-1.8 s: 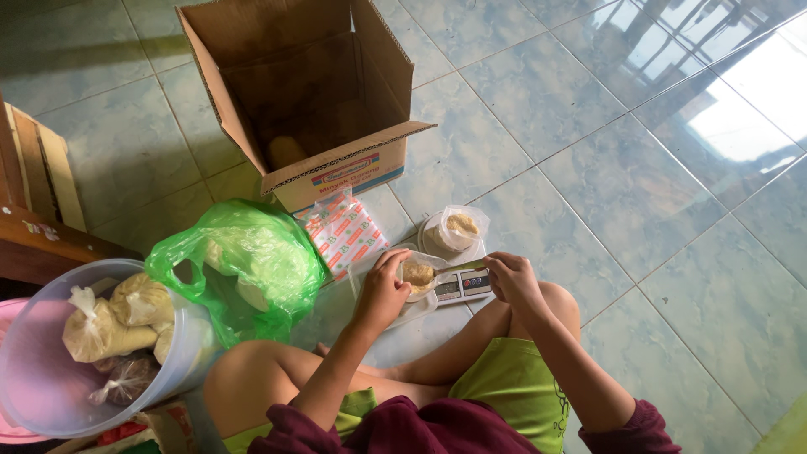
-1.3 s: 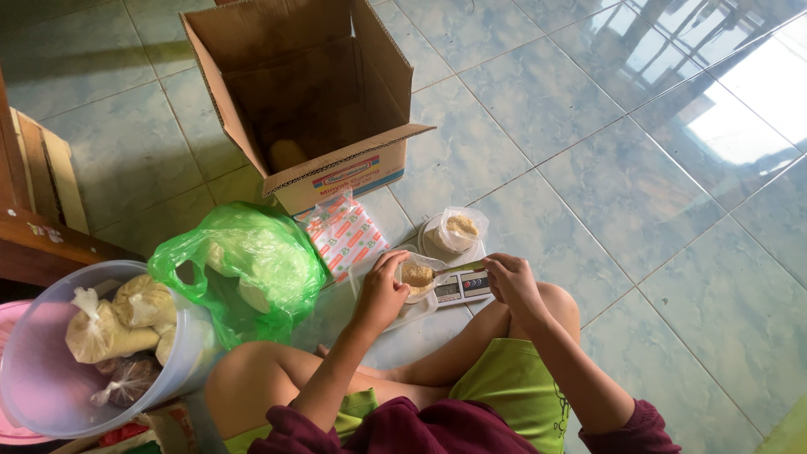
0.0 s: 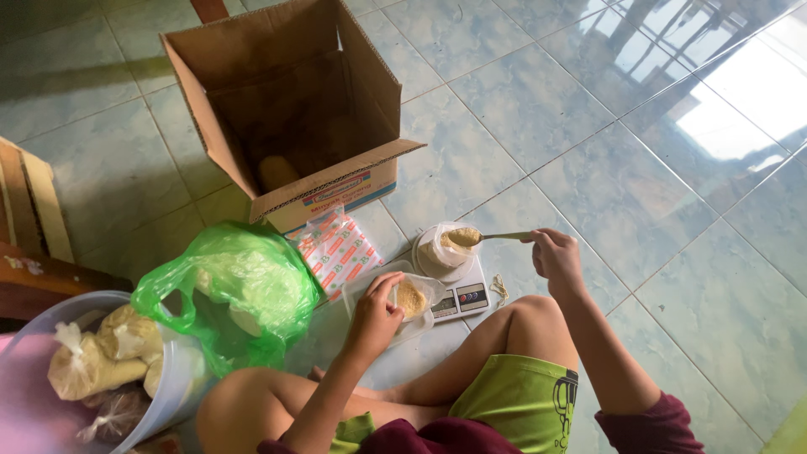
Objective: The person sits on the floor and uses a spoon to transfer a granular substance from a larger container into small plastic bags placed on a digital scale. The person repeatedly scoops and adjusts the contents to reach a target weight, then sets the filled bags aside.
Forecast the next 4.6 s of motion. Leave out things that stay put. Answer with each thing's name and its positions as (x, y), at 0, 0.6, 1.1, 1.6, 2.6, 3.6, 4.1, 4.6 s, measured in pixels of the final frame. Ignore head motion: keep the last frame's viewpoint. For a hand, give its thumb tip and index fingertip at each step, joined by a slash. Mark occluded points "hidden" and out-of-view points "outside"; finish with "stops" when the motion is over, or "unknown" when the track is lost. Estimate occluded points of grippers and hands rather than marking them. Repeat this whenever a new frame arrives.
metal spoon: (496, 236) (473, 243) (480, 243) (507, 241) (429, 311) (440, 293) (447, 285) (449, 285)
right hand: (536, 234)/(525, 240) (488, 240)/(487, 242) (490, 250)/(491, 249) (542, 242)/(536, 244) (435, 318)/(431, 315) (470, 285)/(463, 289) (484, 276)/(475, 282) (491, 276)/(480, 282)

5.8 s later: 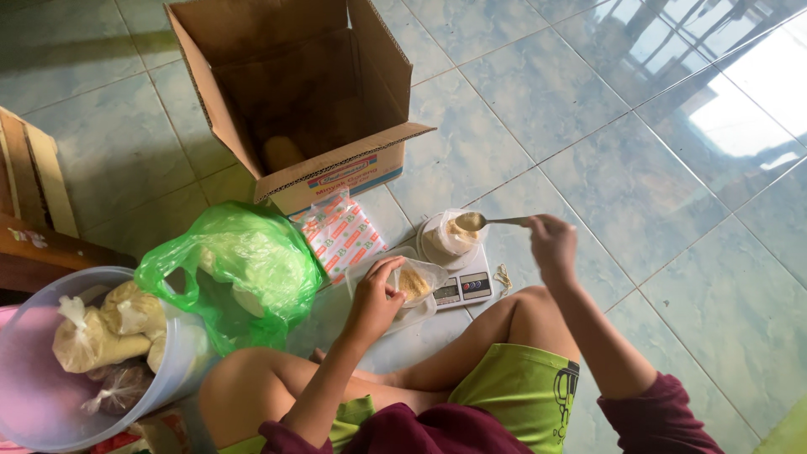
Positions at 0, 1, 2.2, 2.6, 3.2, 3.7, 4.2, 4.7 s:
metal spoon: (498, 221) (497, 224) (434, 286) (446, 276) (453, 273) (453, 271) (473, 249) (491, 225)
right hand: (533, 217)/(527, 220) (524, 223)/(521, 224) (449, 281)/(443, 283) (482, 268)/(473, 274) (492, 266)/(481, 274) (497, 262)/(486, 270) (521, 245)/(508, 251) (517, 222)/(514, 221)

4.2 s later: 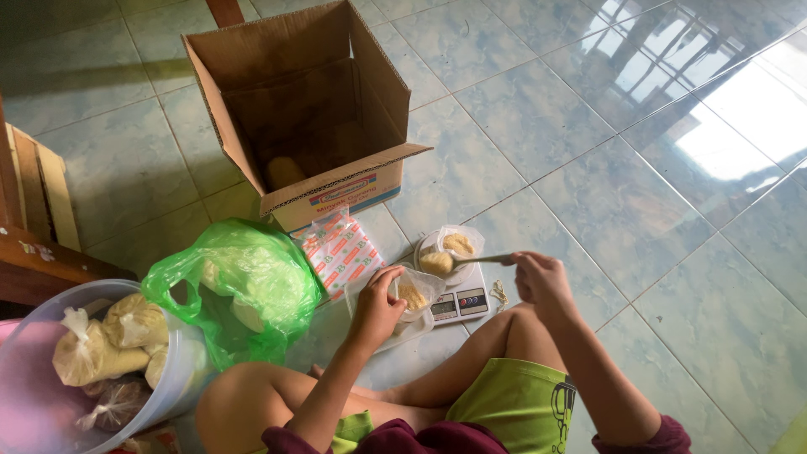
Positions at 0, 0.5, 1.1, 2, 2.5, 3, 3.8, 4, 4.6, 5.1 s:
metal spoon: (472, 260) (490, 236) (482, 243) (429, 289) (424, 299) (439, 290) (449, 283) (450, 282) (488, 247) (478, 238)
right hand: (518, 256)/(506, 261) (515, 233)/(511, 233) (494, 242)/(495, 244) (447, 295)/(446, 293) (437, 293)/(437, 296) (467, 277)/(460, 284) (489, 273)/(478, 281) (493, 272)/(483, 280) (531, 245)/(520, 251) (488, 245)/(490, 246)

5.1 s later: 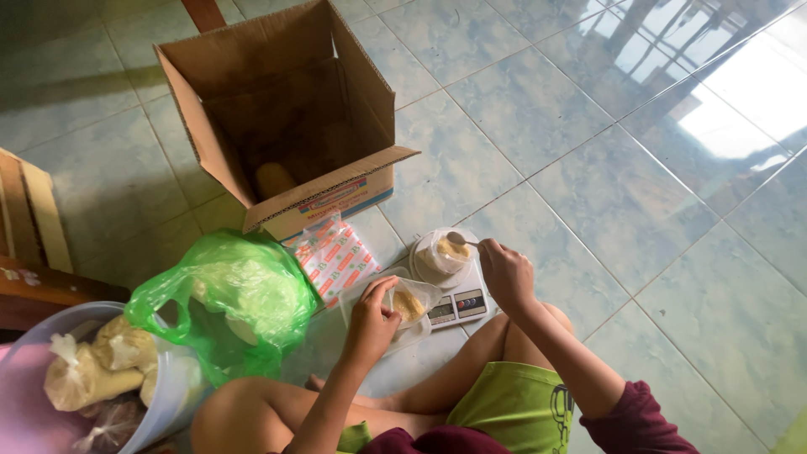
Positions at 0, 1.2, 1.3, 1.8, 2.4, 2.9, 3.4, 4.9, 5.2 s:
metal spoon: (472, 243) (443, 297) (429, 309) (425, 311) (438, 294) (445, 288) (450, 282) (468, 237) (473, 240)
right hand: (482, 250)/(484, 251) (470, 304)/(464, 296) (439, 314)/(434, 306) (443, 305)/(444, 308) (466, 286)/(459, 289) (481, 279)/(473, 283) (494, 275)/(483, 280) (484, 235)/(484, 235) (486, 247)/(489, 247)

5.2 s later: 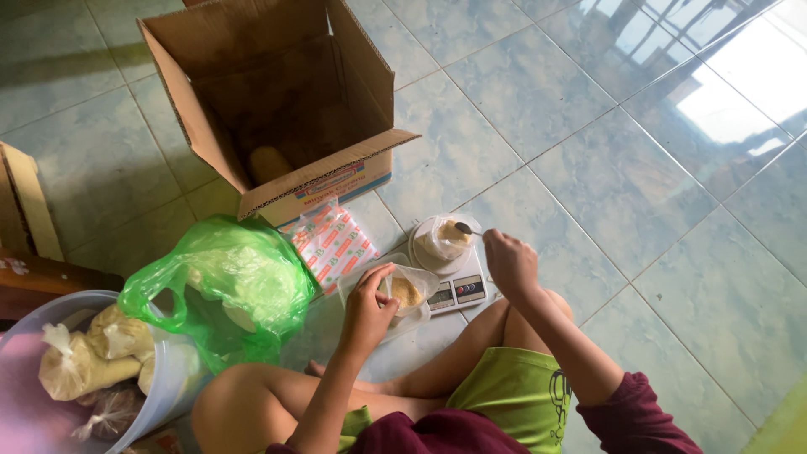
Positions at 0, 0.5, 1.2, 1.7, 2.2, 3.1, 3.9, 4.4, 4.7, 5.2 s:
metal spoon: (475, 232) (476, 233) (414, 295) (421, 296) (439, 283) (453, 281) (483, 230) (472, 231) stops
right hand: (488, 239)/(491, 239) (497, 238)/(498, 238) (424, 294)/(420, 289) (446, 283)/(438, 283) (476, 264)/(468, 267) (498, 262)/(487, 266) (512, 224)/(509, 222) (489, 229)/(489, 229) (480, 235)/(487, 238) (485, 235)/(489, 236)

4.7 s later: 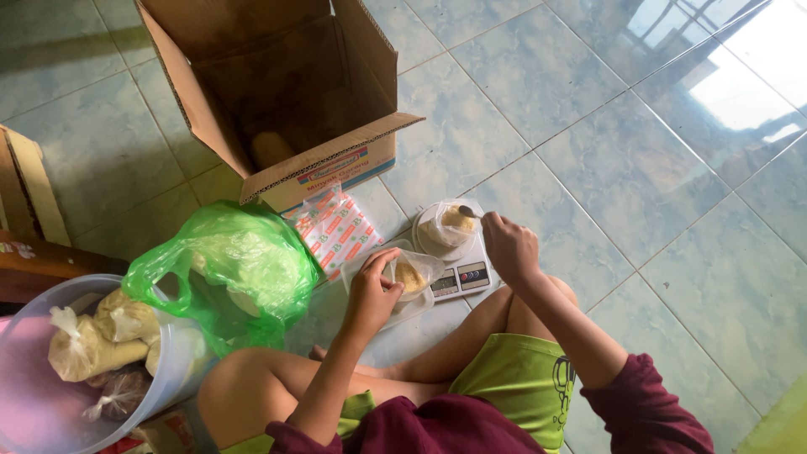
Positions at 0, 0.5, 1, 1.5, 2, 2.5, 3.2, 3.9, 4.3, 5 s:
metal spoon: (477, 216) (478, 221) (484, 221) (485, 248) (431, 307) (402, 314) stops
partly empty clear bag of granules: (411, 276) (408, 279) (409, 279) (402, 282) (388, 284) stops
left hand: (401, 286)/(397, 250) (401, 287)/(396, 251) (401, 286)/(396, 251) (383, 281)/(382, 260) (359, 276)/(359, 269) (366, 294)/(358, 276) (369, 293)/(366, 288) (376, 293)/(360, 266) (411, 425)/(364, 357) (484, 388)/(441, 294)
right hand: (483, 223)/(490, 225) (488, 222)/(492, 223) (499, 220)/(499, 222) (519, 243)/(517, 241) (443, 301)/(443, 299) (439, 280)/(465, 243) (464, 195)/(462, 196) (451, 225)/(460, 197) (509, 227)/(517, 217) (451, 226)/(471, 198)

